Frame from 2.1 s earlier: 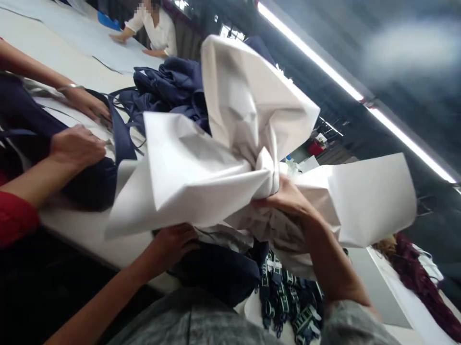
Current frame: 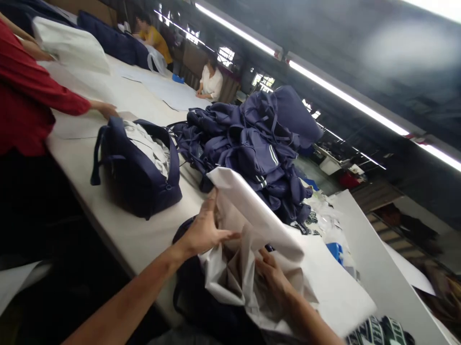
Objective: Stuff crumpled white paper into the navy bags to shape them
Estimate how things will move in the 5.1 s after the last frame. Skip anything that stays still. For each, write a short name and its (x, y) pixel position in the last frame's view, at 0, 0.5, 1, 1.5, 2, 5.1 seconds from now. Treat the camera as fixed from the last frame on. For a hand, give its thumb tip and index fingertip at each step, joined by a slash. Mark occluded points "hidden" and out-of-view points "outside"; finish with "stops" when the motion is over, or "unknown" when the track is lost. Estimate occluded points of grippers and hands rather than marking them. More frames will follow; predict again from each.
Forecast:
crumpled white paper sheet: (256, 264) (254, 276) (248, 275) (225, 281) (238, 292) hidden
navy bag: (209, 302) (209, 302) (209, 302) (183, 277) (198, 279) (202, 288)
left hand: (235, 233)/(220, 192) (229, 248)/(236, 249) (225, 251)/(225, 231) (188, 224)/(189, 224) (198, 234)/(203, 231) (176, 247)/(165, 241)
right hand: (251, 257)/(246, 245) (257, 272)/(251, 269) (221, 233)/(236, 208) (224, 250)/(224, 226) (197, 285)/(217, 226) unknown

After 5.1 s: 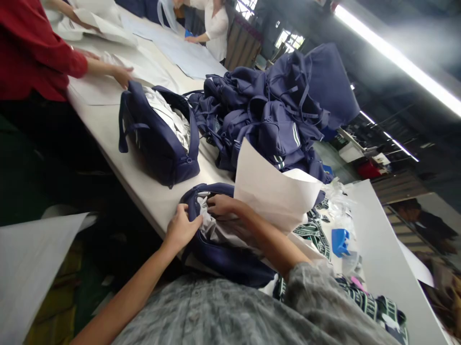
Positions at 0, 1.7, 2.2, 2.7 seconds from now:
navy bag: (227, 251) (253, 265) (231, 249) (232, 249)

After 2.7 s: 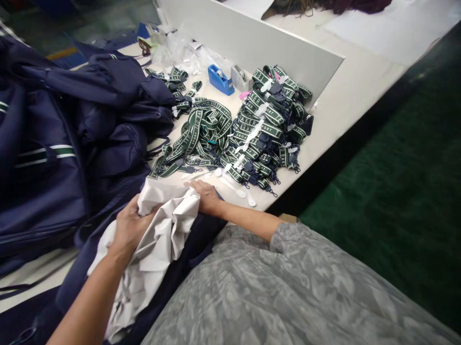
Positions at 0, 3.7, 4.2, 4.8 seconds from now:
crumpled white paper sheet: (155, 244) (138, 247) (135, 253) (152, 248)
navy bag: (151, 287) (158, 243) (151, 249) (166, 263)
left hand: (164, 205)/(158, 198) (206, 228)/(205, 235) (214, 221)/(215, 227) (151, 232)/(150, 219)
right hand: (189, 197)/(186, 187) (204, 243)/(203, 250) (207, 249)/(199, 246) (164, 234)/(154, 218)

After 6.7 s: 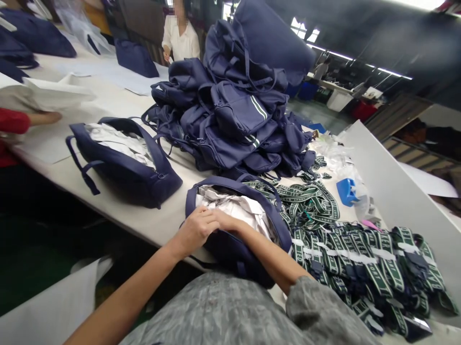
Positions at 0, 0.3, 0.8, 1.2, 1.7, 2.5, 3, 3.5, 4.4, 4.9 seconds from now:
crumpled white paper sheet: (234, 209) (233, 207) (246, 209) (246, 218) (247, 216) (243, 221) (241, 236) (247, 240) (248, 244) (267, 248)
navy bag: (238, 241) (236, 241) (229, 235) (223, 241) (216, 250) (227, 241) (239, 238) (238, 249) (236, 246) (247, 236)
left hand: (219, 225)/(218, 232) (226, 222)/(225, 225) (246, 238)/(245, 243) (258, 260)/(252, 267) (211, 217)/(208, 203) (240, 193)/(243, 186) (248, 202)/(251, 200) (253, 222)/(252, 203) (254, 209)/(255, 205) (284, 231)/(279, 209)
right hand: (205, 221)/(204, 225) (220, 204)/(216, 199) (214, 210)/(208, 205) (205, 233)/(199, 228) (206, 226)/(202, 223) (248, 223)/(252, 209) (249, 209)/(249, 211) (264, 216)/(258, 212) (261, 261)/(258, 259) (280, 271)/(273, 259)

